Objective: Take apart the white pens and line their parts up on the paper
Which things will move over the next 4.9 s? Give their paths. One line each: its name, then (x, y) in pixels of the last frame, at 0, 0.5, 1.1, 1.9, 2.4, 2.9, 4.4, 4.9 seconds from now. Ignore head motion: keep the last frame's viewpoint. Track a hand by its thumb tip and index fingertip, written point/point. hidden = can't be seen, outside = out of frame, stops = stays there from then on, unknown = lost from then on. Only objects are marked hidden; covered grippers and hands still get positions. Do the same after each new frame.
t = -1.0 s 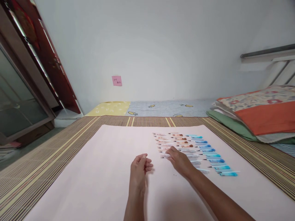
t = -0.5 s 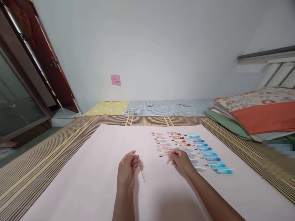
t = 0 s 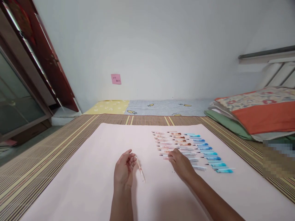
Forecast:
white pen with peach pattern: (141, 169) (141, 169) (166, 161) (179, 159) (180, 159) (177, 159) stops
left hand: (129, 152)/(131, 150) (121, 155)/(121, 152) (151, 157)/(150, 153) (167, 160)/(165, 161) (166, 159)/(165, 163) (168, 159)/(167, 163) (160, 153)/(164, 169) (163, 156)/(163, 164)
right hand: (173, 158)/(170, 159) (145, 172)/(146, 171) (168, 161)/(169, 162) (173, 156)/(174, 166) (173, 157)/(173, 166) (174, 156)/(172, 160) (172, 157)/(169, 161) (175, 157)/(172, 160)

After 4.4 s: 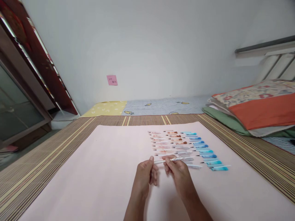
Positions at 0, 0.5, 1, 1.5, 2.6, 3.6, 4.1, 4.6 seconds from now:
white pen with peach pattern: (166, 160) (165, 160) (161, 157) (162, 159) (163, 160) (164, 168) (167, 164) (167, 162)
left hand: (153, 154)/(157, 170) (155, 157)/(155, 165) (153, 156)/(152, 163) (156, 159)/(154, 161) (158, 163)/(157, 157) (162, 166)/(159, 167) (152, 158)/(151, 162) (151, 156)/(151, 161)
right hand: (164, 158)/(162, 162) (167, 157)/(165, 161) (178, 157)/(178, 158) (171, 154)/(172, 159) (172, 154)/(172, 157) (164, 167)/(159, 169) (168, 164)/(163, 162) (167, 161)/(164, 162)

